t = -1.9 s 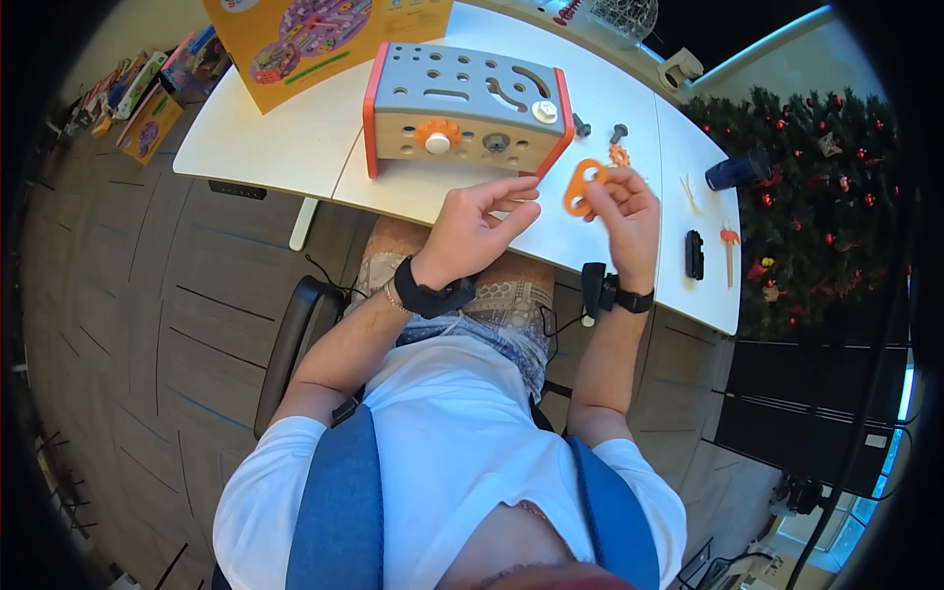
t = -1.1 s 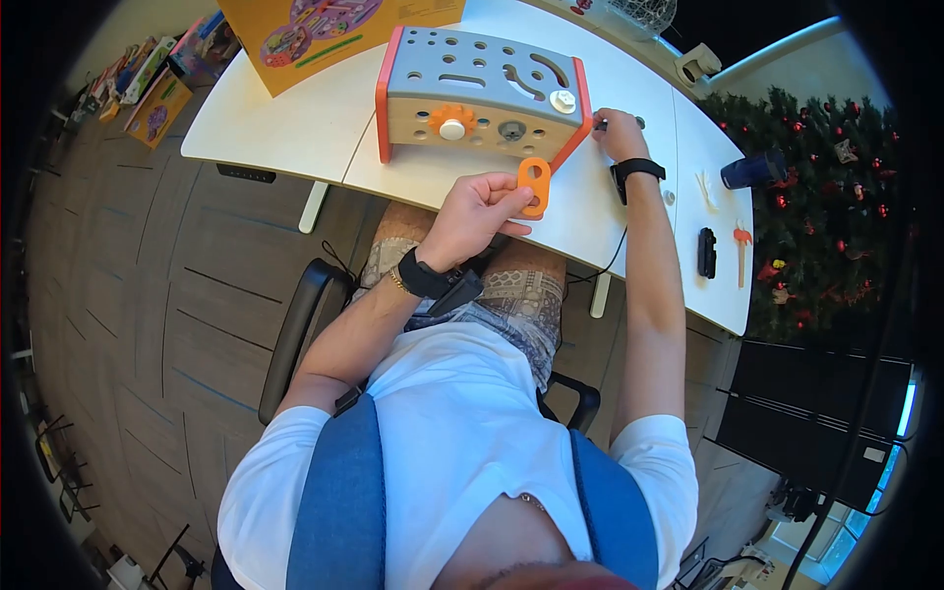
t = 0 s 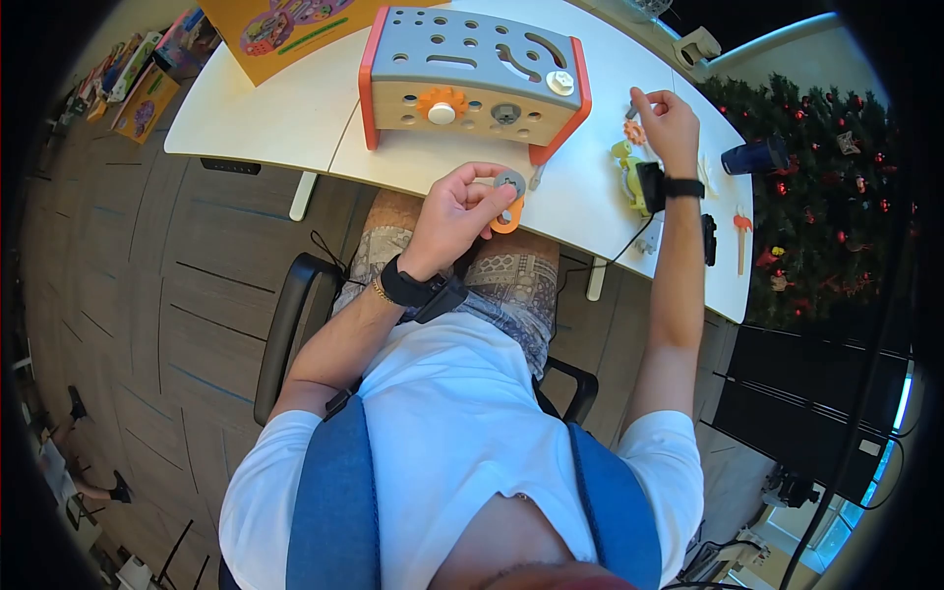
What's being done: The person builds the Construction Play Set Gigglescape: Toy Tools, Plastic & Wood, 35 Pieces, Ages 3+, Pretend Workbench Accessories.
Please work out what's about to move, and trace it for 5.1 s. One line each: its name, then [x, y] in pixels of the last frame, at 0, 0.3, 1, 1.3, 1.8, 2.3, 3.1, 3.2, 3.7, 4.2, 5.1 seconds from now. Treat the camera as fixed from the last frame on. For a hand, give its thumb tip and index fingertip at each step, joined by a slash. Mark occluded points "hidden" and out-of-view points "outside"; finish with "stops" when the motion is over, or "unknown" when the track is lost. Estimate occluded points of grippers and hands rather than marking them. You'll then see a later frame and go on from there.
orange two-hole link plate: [506, 209] [503, 205] [511, 201] [518, 188] [518, 184] [503, 109] [480, 16] [481, 18] [477, 23] [479, 22] [477, 32]
gray toy screw: [509, 184] [504, 180] [513, 167] [519, 158] [523, 149] [522, 129] outside [476, 1] [475, 8] [483, 6] [484, 5]
gray toy screw: [633, 108] [630, 115] [518, 225] [557, 207] [528, 202] [509, 178] [487, 7] [484, 10] [480, 16] [486, 19] [487, 25]
left hand: [508, 186]/[514, 172] [504, 181]/[506, 169] [512, 171]/[514, 157] [519, 162]/[517, 151] [524, 151]/[525, 148] [521, 129]/[521, 125] [490, 7]/outside [481, 18]/outside [476, 30]/outside [478, 34]/[481, 1] [471, 12]/outside
right hand: [629, 87]/[644, 105] [625, 93]/[641, 103] [537, 220]/[524, 203] [548, 215]/[554, 194] [531, 209]/[535, 191] [513, 225]/[520, 174] outside outside outside outside/[475, 2] [552, 2]/[564, 6]

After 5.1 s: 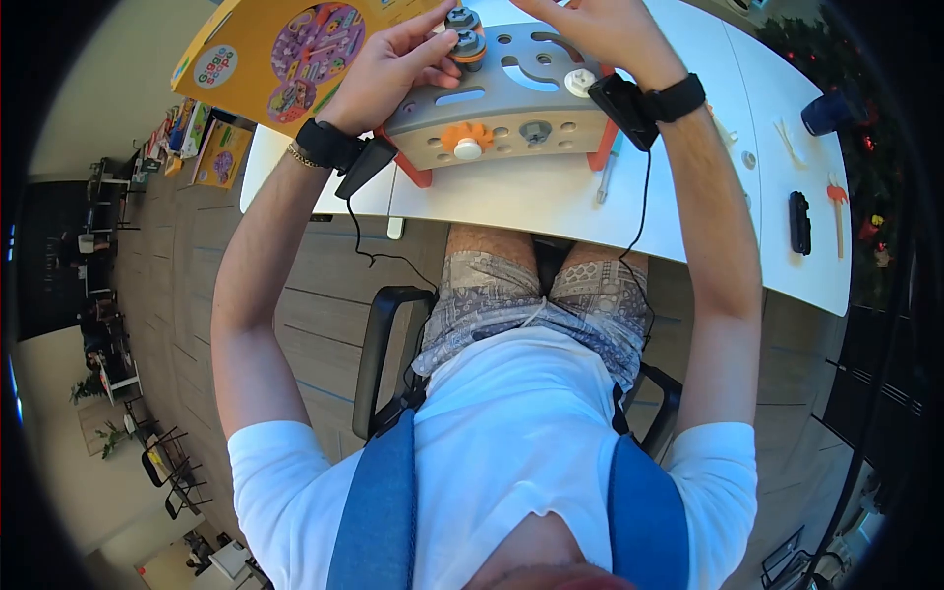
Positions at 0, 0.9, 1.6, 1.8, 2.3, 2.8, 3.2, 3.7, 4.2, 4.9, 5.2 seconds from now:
orange two-hole link plate: [468, 53] [483, 52] [490, 49] [487, 48] [481, 47] [478, 58] stops
gray toy screw: [462, 22] [474, 22] [481, 24] [478, 23] [472, 22] [479, 30] stops
green-handled toy screwdriver: [606, 174] outside outside outside outside outside outside outside outside outside outside
left hand: [445, 39]/[447, 14] [467, 45]/[472, 7] [463, 36]/[472, 4] [461, 36]/[469, 3] [455, 35]/[467, 5] outside outside outside [477, 1]/outside [483, 16]/[487, 2] [476, 6]/outside

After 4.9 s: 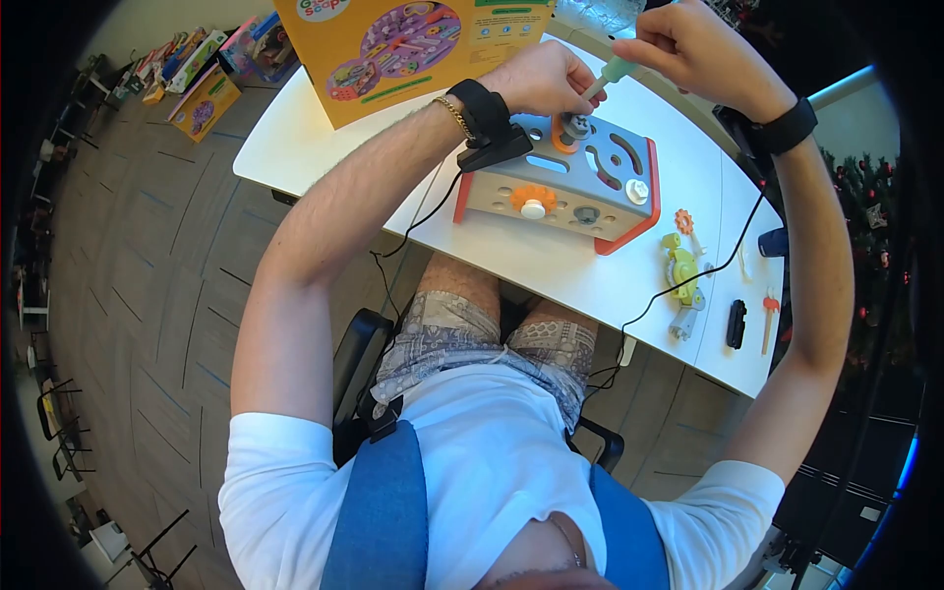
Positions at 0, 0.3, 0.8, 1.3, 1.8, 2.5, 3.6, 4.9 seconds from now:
green-handled toy screwdriver: [609, 75] [603, 67] [590, 60] [604, 62] [607, 60] [607, 65] [604, 75] [616, 72]
left hand: [591, 109]/[594, 96] [599, 103]/[594, 88] [595, 87]/[578, 68] [607, 89]/[589, 60] [616, 92]/[592, 65] [614, 93]/[594, 66] [597, 98]/[591, 64] [618, 110]/[602, 68]
right hand: [631, 54]/[639, 41] [613, 46]/[633, 43] [606, 47]/[607, 39] [633, 40]/[616, 28] [638, 37]/[620, 31] [619, 36]/[627, 32] [605, 49]/[623, 43] [648, 63]/[629, 50]

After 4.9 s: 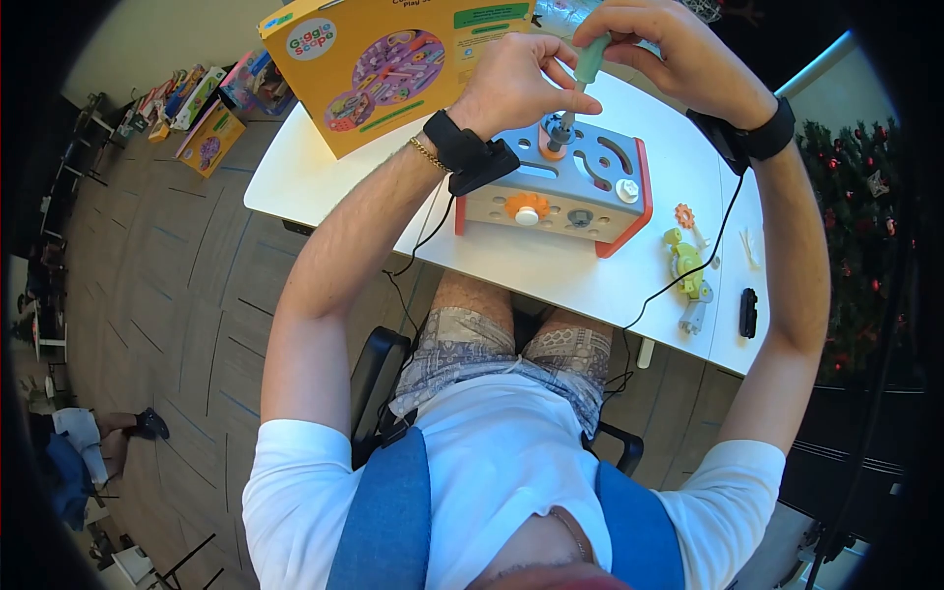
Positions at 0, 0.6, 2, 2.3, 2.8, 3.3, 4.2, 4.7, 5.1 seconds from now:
green-handled toy screwdriver: [584, 74] [591, 85] [585, 85] [586, 89] [577, 91] [578, 92] [574, 89] [577, 104] [732, 134]
left hand: [594, 111]/[575, 72] [590, 113]/[575, 75] [573, 125]/[572, 92] [571, 126]/[569, 95] [567, 133]/[565, 106] [569, 136]/[564, 111] [568, 144]/[564, 114] [567, 150]/[565, 117] [503, 166]/[477, 88]
right hand: [609, 59]/[588, 50] [586, 63]/[596, 54] [576, 67]/[577, 42] [600, 82]/[614, 71] [596, 81]/[575, 42] [594, 95]/[597, 72] [582, 100]/[557, 62] [588, 94]/[595, 92] [741, 166]/[742, 150]

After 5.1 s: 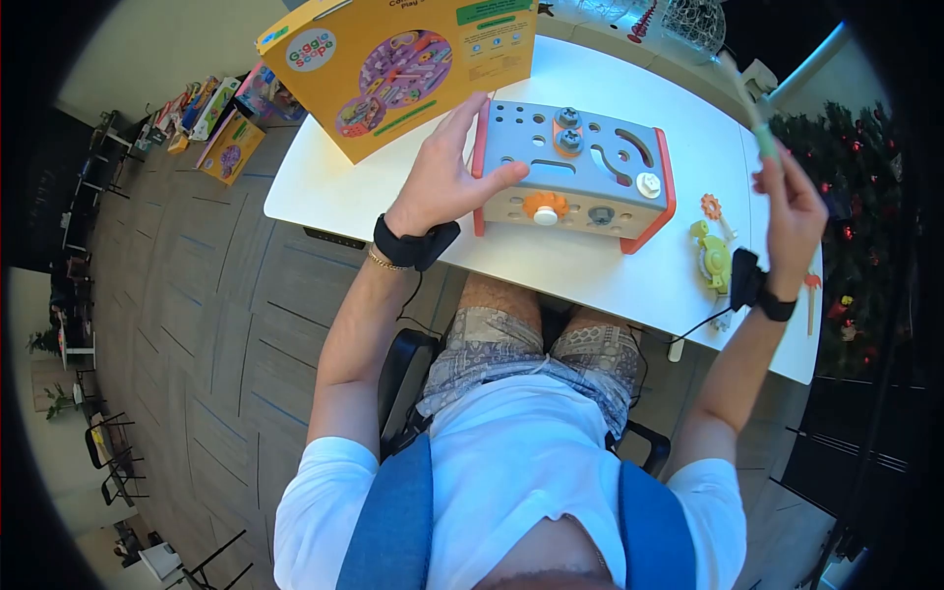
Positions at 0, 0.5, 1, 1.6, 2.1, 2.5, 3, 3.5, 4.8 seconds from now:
wooden toy workbench with red ends: [572, 173] [579, 175] [576, 176] [565, 175] [542, 182] [550, 179] [550, 183] [548, 173] [550, 150]
orange two-hole link plate: [568, 133] [575, 136] [572, 135] [561, 144] [542, 152] [553, 152] [553, 154] [552, 156] [568, 127]
gray toy screw: [568, 117] [580, 120] [575, 120] [558, 128] hidden hidden hidden [566, 143] [566, 111]
gray toy screw: [569, 139] [573, 141] [572, 140] [564, 145] [547, 146] [557, 148] [553, 155] [550, 161] [572, 134]
green-handled toy screwdriver: [755, 121] [641, 209] stops
yellow-green toy circular saw: [714, 261] [714, 261] [732, 252] [619, 75] [533, 98] [527, 106] [564, 151] [627, 128] [634, 82]
orange toy gear: [711, 206] [711, 206] [711, 206] [711, 206] [711, 206] [711, 206] [711, 206] [711, 206] [585, 268]
white toy bolt: [727, 229] [727, 229] [727, 229] [727, 229] [727, 229] [727, 229] [727, 229] [727, 229] [611, 286]
left hand: [516, 166]/[482, 86] [528, 169]/[493, 99] [531, 170]/[486, 103] [531, 185]/[476, 117] [525, 178]/[470, 113] [475, 149]/[457, 110] [429, 170]/[463, 179] [441, 138]/[436, 120] [584, 269]/[584, 254]
right hand: [767, 156]/[766, 137] [674, 218]/[687, 209] [729, 289]/[736, 273] [561, 81]/[551, 46] [493, 107]/[477, 72] [598, 177]/[626, 124] [591, 221]/[630, 156] [600, 249]/[625, 196] [599, 292]/[601, 266]

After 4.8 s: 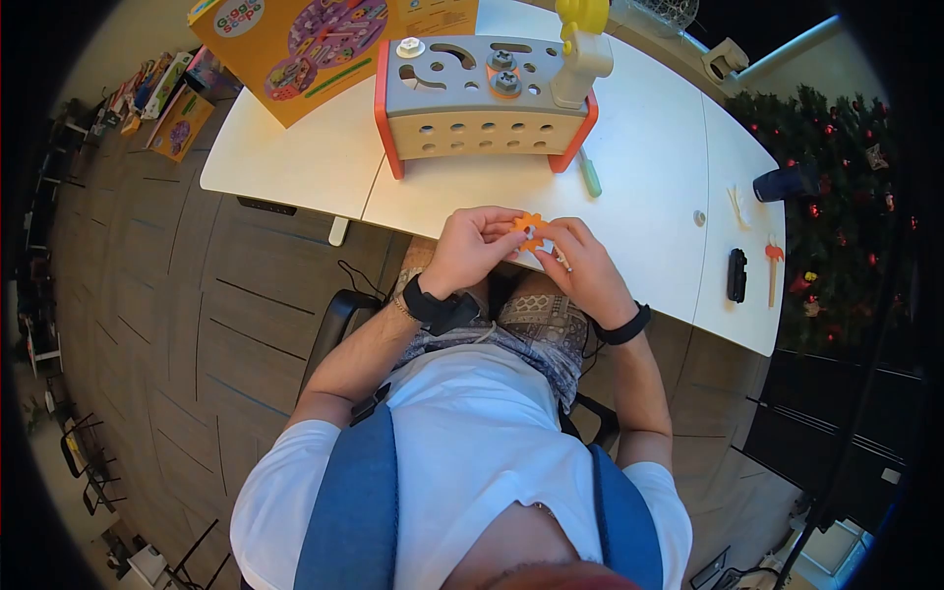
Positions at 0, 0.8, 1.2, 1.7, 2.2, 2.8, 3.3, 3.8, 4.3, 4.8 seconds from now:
wooden toy workbench with red ends: [484, 103] [484, 103] [484, 103] [484, 103] [484, 81] [491, 93] [571, 103] [560, 123] [541, 133] [531, 137]
orange two-hole link plate: [503, 77] [503, 77] [503, 77] [503, 77] [500, 55] [512, 61] hidden hidden hidden hidden
gray toy screw: [501, 60] [501, 60] [501, 60] [501, 60] [504, 41] [516, 49] hidden hidden hidden hidden
gray toy screw: [504, 83] [504, 83] [504, 83] [504, 83] [502, 59] [513, 62] hidden hidden hidden hidden
yellow-green toy circular saw: [583, 32] [583, 32] [583, 32] [583, 32] [568, 42] [589, 34] [556, 26] [518, 19] [475, 14] [472, 11]
orange toy gear: [528, 230] [532, 226] [461, 154] [445, 117] hidden hidden [446, 105] [460, 142] [488, 162] [489, 170]
white toy bolt: [547, 248] [520, 232] [447, 164] [442, 129] hidden hidden [464, 95] [456, 140] [416, 166] [399, 177]
small gray toy nut: [699, 218] [699, 218] [699, 218] [699, 218] [699, 218] [703, 222] [695, 223] [541, 189] hidden hidden
left hand: [522, 230]/[523, 214] [532, 243]/[529, 209] [458, 175]/[453, 147] [435, 128]/[436, 104] [462, 124]/[470, 59] [447, 116]/[473, 59] [493, 150]/[469, 47] [497, 159]/[482, 91] [493, 188]/[478, 121] [488, 203]/[471, 124]
right hand: [538, 254]/[541, 226] [537, 191]/[528, 198] [528, 197]/[511, 177] [589, 213]/[587, 203] [702, 220]/[717, 217] [696, 220]/[711, 212] [678, 218]/[685, 203] [551, 195]/[551, 171] [501, 176]/[510, 154] [493, 157]/[500, 173]

